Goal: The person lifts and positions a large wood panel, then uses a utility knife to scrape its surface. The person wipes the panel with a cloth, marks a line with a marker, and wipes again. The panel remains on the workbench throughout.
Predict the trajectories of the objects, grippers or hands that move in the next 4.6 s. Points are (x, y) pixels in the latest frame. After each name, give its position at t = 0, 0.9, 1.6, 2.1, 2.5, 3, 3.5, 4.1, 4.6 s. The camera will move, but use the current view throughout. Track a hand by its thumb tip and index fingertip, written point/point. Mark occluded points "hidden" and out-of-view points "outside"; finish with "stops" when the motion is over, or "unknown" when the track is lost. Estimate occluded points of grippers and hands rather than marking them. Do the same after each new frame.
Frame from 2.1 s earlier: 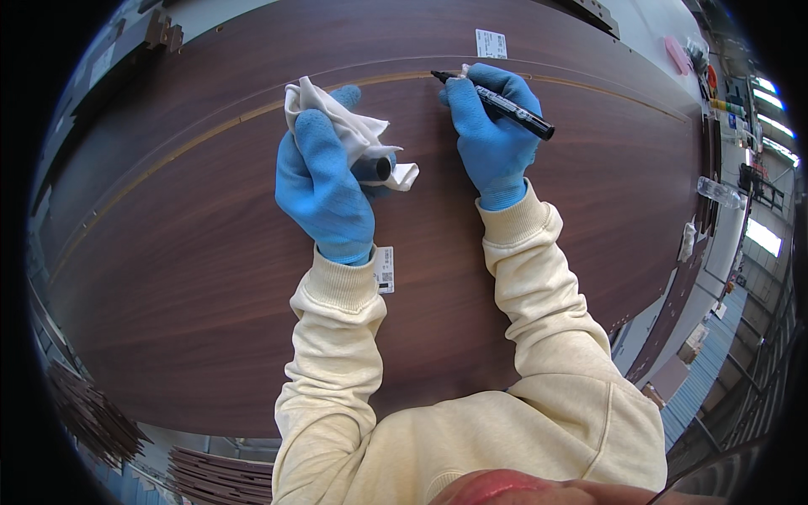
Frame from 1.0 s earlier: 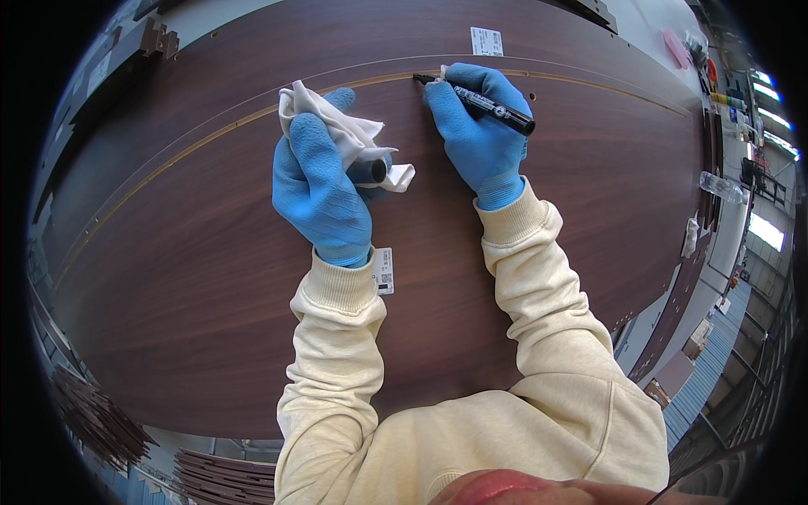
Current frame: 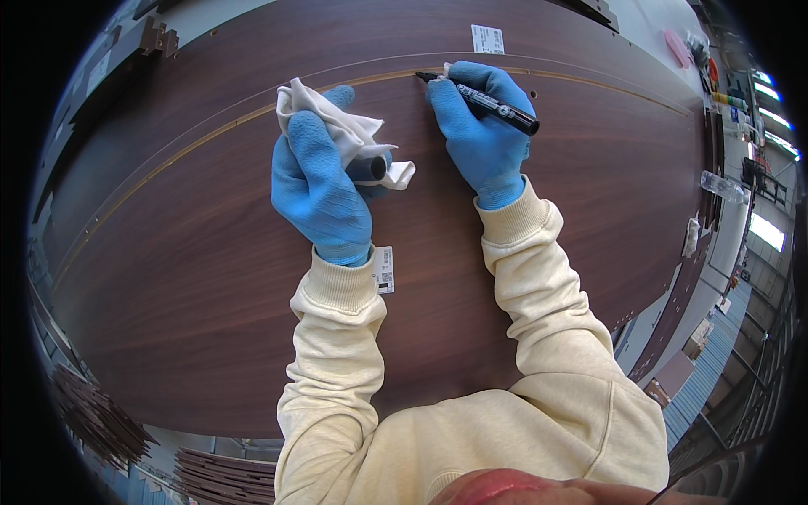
black marker: (481, 100) (468, 175) (442, 165) (431, 147) (447, 150) (391, 215) (222, 229) (206, 137) (206, 136)
black marker cap: (367, 168) (366, 170) (360, 165) (367, 157) (378, 156) (311, 195) (160, 258) stops
white wiping cloth: (340, 128) (334, 124) (326, 118) (331, 126) (339, 109) (257, 141) (144, 249) (138, 248) (139, 246)
left hand: (302, 117)/(319, 96) (292, 115)/(310, 91) (285, 114)/(304, 89) (293, 113)/(310, 94) (303, 108)/(330, 92) (222, 141)/(265, 122) (112, 252)/(125, 226) stops
right hand: (434, 83)/(445, 74) (396, 179)/(406, 151) (379, 185)/(371, 127) (448, 131)/(428, 113) (392, 153)/(385, 132) (325, 212)/(319, 182) (183, 227)/(180, 204) (179, 156)/(183, 143) (179, 156)/(183, 141)

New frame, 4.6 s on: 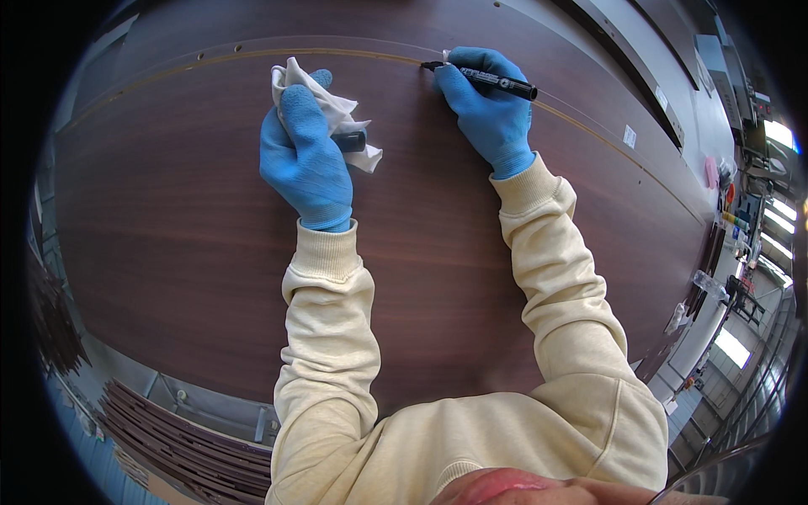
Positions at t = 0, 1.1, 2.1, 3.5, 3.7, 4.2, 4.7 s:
black marker: (481, 78) (489, 80) (495, 81) (524, 282) (565, 340) (630, 376) (666, 339)
black marker cap: (348, 143) (354, 141) (357, 138) (446, 255) (480, 294) (605, 367) (668, 323)
white wiping cloth: (327, 109) (332, 108) (337, 107) (438, 206) (472, 252) (607, 329) (634, 303)
left hand: (292, 89)/(301, 75) (298, 88)/(307, 75) (304, 84)/(315, 75) (418, 195)/(434, 174) (466, 247)/(467, 220) (613, 341)/(605, 308) (651, 296)/(635, 285)
right hand: (437, 68)/(441, 60) (450, 71)/(452, 61) (455, 68)/(458, 63) (471, 287)/(466, 257) (544, 341)/(519, 309) (626, 371)/(614, 365) (664, 331)/(667, 323)

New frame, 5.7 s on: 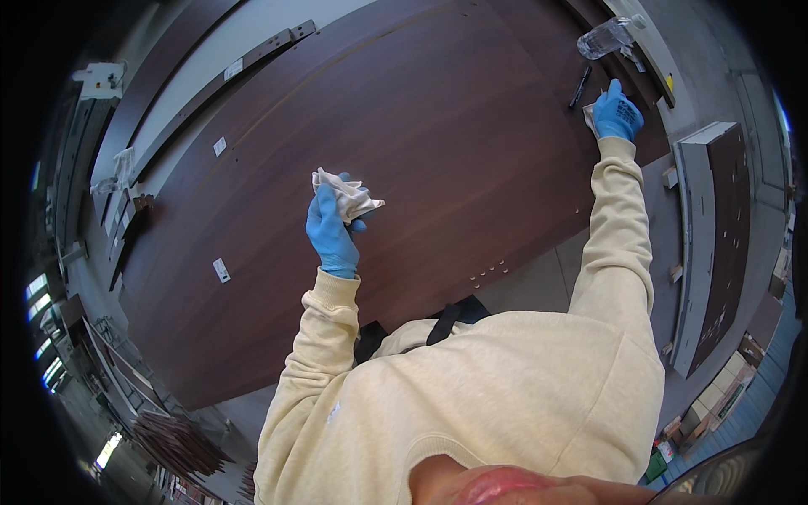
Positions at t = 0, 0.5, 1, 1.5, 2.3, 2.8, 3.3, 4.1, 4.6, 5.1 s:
white wiping cloth: (347, 197) (330, 188) (279, 223) (246, 266) (245, 170) (204, 182) (196, 193) (179, 218) (180, 216) (148, 268)
left hand: (322, 184)/(342, 178) (308, 192)/(326, 173) (259, 246)/(278, 225) (234, 274)/(244, 258) (204, 288)/(192, 284) (203, 289)/(192, 284) (203, 289)/(192, 284) (205, 287)/(193, 282) (208, 287)/(195, 280) (225, 284)/(220, 276)
right hand: (602, 97)/(611, 80) (359, 191)/(348, 156) (290, 225)/(290, 216) (246, 269)/(246, 260) (256, 182)/(251, 175) (212, 180)/(208, 181) (205, 192)/(204, 188) (185, 219)/(183, 216) (185, 220)/(185, 214) (153, 267)/(152, 266)

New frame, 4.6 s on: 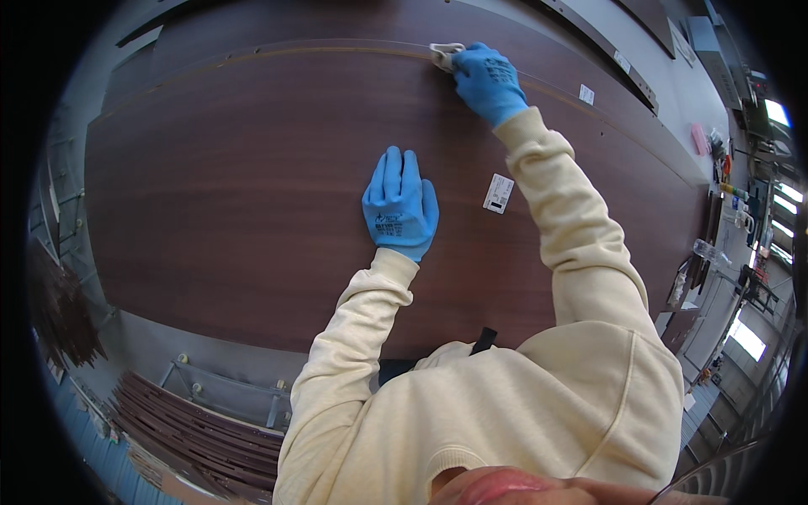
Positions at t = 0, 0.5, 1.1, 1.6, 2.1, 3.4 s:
white wiping cloth: (448, 56) (275, 44) (639, 173) (598, 97) hidden (615, 355)
left hand: (423, 182)/(411, 154) (418, 191)/(410, 172) (421, 179)/(410, 155) (384, 216)/(379, 192) (311, 468)/(302, 441) (584, 377)/(594, 366)
right hand: (457, 70)/(454, 63) (288, 52)/(282, 48) (638, 172)/(634, 173) (592, 99)/(590, 95) (286, 377)/(282, 369) (621, 358)/(616, 357)

